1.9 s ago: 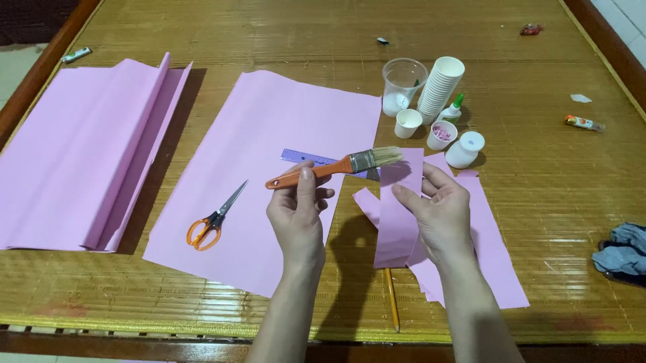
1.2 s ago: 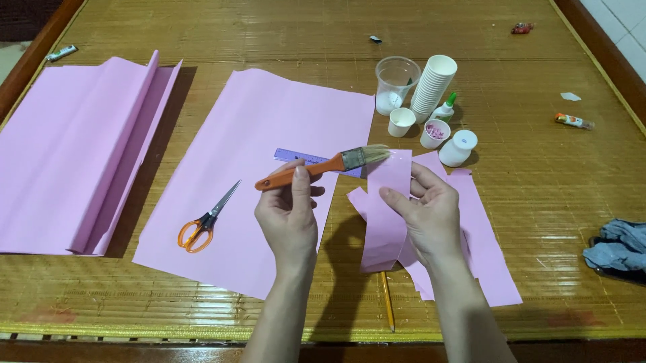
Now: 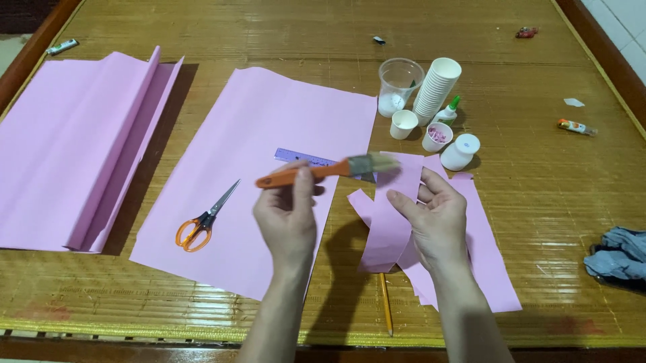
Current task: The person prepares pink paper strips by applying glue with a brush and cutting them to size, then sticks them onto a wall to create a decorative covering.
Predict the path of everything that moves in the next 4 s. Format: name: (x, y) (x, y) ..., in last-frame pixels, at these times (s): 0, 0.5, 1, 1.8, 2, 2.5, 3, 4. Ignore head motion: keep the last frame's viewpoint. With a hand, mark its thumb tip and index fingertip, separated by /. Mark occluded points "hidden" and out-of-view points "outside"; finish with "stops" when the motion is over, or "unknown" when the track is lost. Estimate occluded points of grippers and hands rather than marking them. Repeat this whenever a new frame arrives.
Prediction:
orange-handled paintbrush: (329, 170) (306, 165) (323, 166) (351, 226) (356, 224) (323, 199) (315, 187) (344, 188)
wide pink paper strip: (390, 214) (393, 210) (388, 219) (402, 204) (396, 203) (388, 195) (402, 186) (414, 185)
left hand: (308, 171)/(311, 163) (277, 169)/(283, 162) (301, 165)/(304, 161) (373, 223)/(360, 234) (374, 225)/(359, 236) (316, 161)/(318, 171) (309, 158)/(305, 165) (337, 175)/(335, 175)
right hand: (387, 193)/(403, 164) (390, 190)/(404, 168) (385, 191)/(396, 171) (404, 177)/(416, 167) (403, 178)/(410, 174) (391, 188)/(381, 200) (412, 184)/(398, 188) (424, 175)/(407, 175)

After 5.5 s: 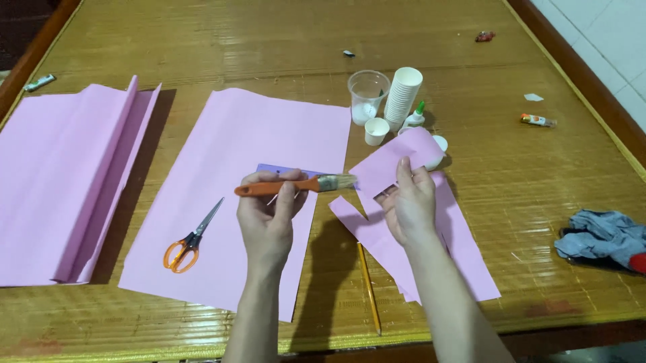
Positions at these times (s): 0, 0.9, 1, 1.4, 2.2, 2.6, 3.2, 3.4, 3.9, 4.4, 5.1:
orange-handled paintbrush: (300, 185) (290, 171) (300, 173) (282, 157) (285, 161) (289, 163) (308, 174) (270, 158) (310, 183) (307, 184) (335, 113)
wide pink paper strip: (394, 161) (369, 129) (367, 125) (375, 141) (384, 145) (384, 145) (380, 146) (381, 146) (378, 148) (378, 148) (453, 131)
left hand: (289, 183)/(278, 176) (284, 170)/(275, 157) (294, 171)/(286, 159) (278, 155)/(268, 141) (283, 158)/(272, 147) (282, 160)/(271, 145) (306, 171)/(295, 156) (268, 156)/(256, 142) (301, 177)/(288, 172) (303, 182)/(288, 168) (338, 115)/(336, 104)
right hand: (406, 158)/(397, 155) (377, 123)/(370, 127) (371, 129)/(364, 130) (382, 134)/(373, 137) (394, 136)/(383, 138) (394, 137)/(382, 137) (389, 140)/(377, 141) (392, 137)/(381, 137) (384, 144)/(375, 149) (384, 145)/(373, 151) (476, 117)/(459, 124)

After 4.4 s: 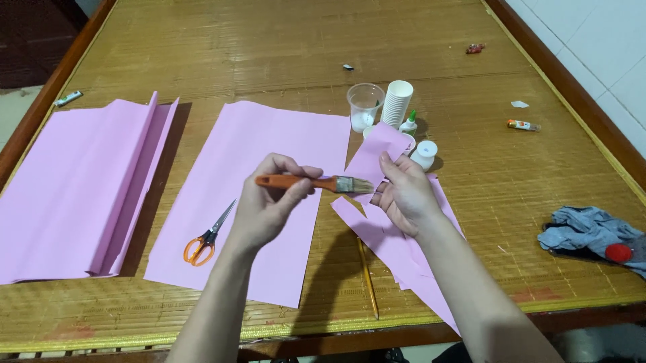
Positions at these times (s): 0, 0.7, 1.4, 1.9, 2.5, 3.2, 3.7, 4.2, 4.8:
orange-handled paintbrush: (317, 184) (339, 125) (377, 110) stops
wide pink paper strip: (378, 154) (445, 137) (476, 125) (481, 124) (502, 134) (411, 153) (415, 144) (391, 166) (317, 213)
long pink paper strip: (397, 262) (397, 262) (397, 262) (407, 266) (382, 231) (314, 238) (310, 245) (291, 232) (279, 244)
left hand: (313, 183)/(301, 172) (343, 126)/(341, 116) (378, 108)/(371, 95) (356, 216)/(360, 204) (345, 222)/(349, 213) (336, 189)/(324, 173) (300, 174)/(286, 151) (268, 151)/(274, 148) (243, 156)/(250, 150)
right hand: (382, 151)/(374, 156) (462, 126)/(449, 132) (452, 131)/(476, 117) (444, 132)/(480, 117) (431, 148)/(476, 124) (392, 151)/(392, 146) (423, 144)/(410, 143) (384, 172)/(382, 163) (344, 257)/(323, 180)

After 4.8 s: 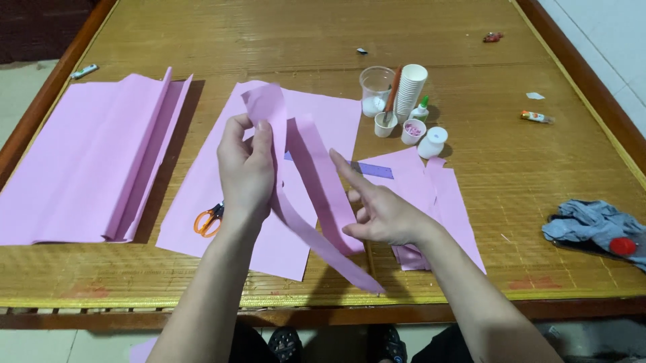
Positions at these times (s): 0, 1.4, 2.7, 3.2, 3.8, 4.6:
wide pink paper strip: (325, 184) (278, 198) (321, 185) (383, 194) (364, 214) (364, 214)
long pink paper strip: (288, 210) (239, 195) (268, 188) (300, 183) (325, 188) (401, 179)
orange-handled scissors: (213, 215) (213, 215) (213, 215) (213, 215) (213, 215) (223, 203)
left hand: (255, 127)/(263, 122) (220, 121)/(225, 112) (247, 124)/(258, 134) (297, 132)/(304, 139) (311, 151)/(319, 157) (219, 212)/(210, 206)
right hand: (349, 232)/(332, 156) (336, 235)/(299, 194) (338, 190)/(329, 167) (383, 175)/(373, 169) (348, 176)/(337, 159) (381, 149)/(384, 151)

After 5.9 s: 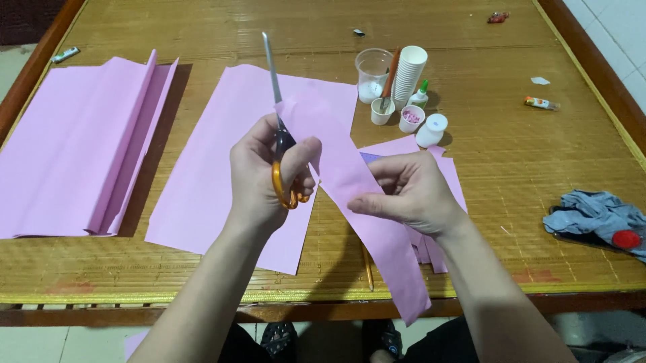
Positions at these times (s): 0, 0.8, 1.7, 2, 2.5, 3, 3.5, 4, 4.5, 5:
long pink paper strip: (358, 197) (345, 185) (351, 157) (335, 146) (352, 145) (386, 144) (364, 161) stops
orange-handled scissors: (282, 136) (259, 129) (286, 143) (305, 158) (298, 150) (276, 177) (300, 191) (300, 187) stops
left hand: (319, 140)/(308, 131) (294, 131)/(277, 115) (327, 149)/(299, 129) (341, 155)/(323, 141) (335, 163)/(317, 138) (302, 197)/(307, 168) (313, 214)/(318, 187) (309, 206)/(315, 183) stops
right hand: (346, 204)/(344, 178) (352, 200)/(358, 191) (361, 166)/(369, 170) (354, 172)/(364, 183) (357, 164)/(359, 167) (384, 144)/(386, 144) (363, 167)/(365, 168) stops

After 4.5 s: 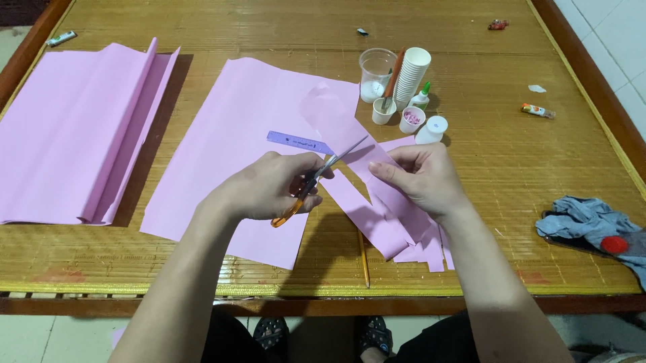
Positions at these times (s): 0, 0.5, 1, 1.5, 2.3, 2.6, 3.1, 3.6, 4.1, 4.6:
wide pink paper strip: (364, 215) (364, 215) (364, 215) (364, 215) (364, 215) (364, 215) (364, 215) (368, 216) (365, 211) (335, 84)
long pink paper strip: (369, 159) (369, 160) (368, 160) (371, 162) (389, 182) (404, 175) (373, 174) (288, 192) (273, 215) (266, 200)
orange-handled scissors: (311, 183) (310, 179) (310, 177) (310, 177) (291, 158) (262, 169) (256, 200) stops
left hand: (317, 203)/(321, 181) (317, 202)/(324, 181) (315, 199)/(320, 179) (318, 199)/(322, 181) (300, 180)/(297, 160) (266, 190)/(257, 173) (364, 176)/(361, 177) (282, 181)/(277, 177) (266, 189)/(240, 175) (314, 127)/(315, 102)
right hand: (370, 166)/(372, 166) (369, 165)/(371, 166) (369, 164)/(371, 166) (372, 162)/(374, 162) (376, 158)/(376, 155) (391, 145)/(394, 141) (384, 134)/(385, 125) (350, 210)/(370, 188) (357, 218)/(367, 208) (349, 86)/(355, 85)

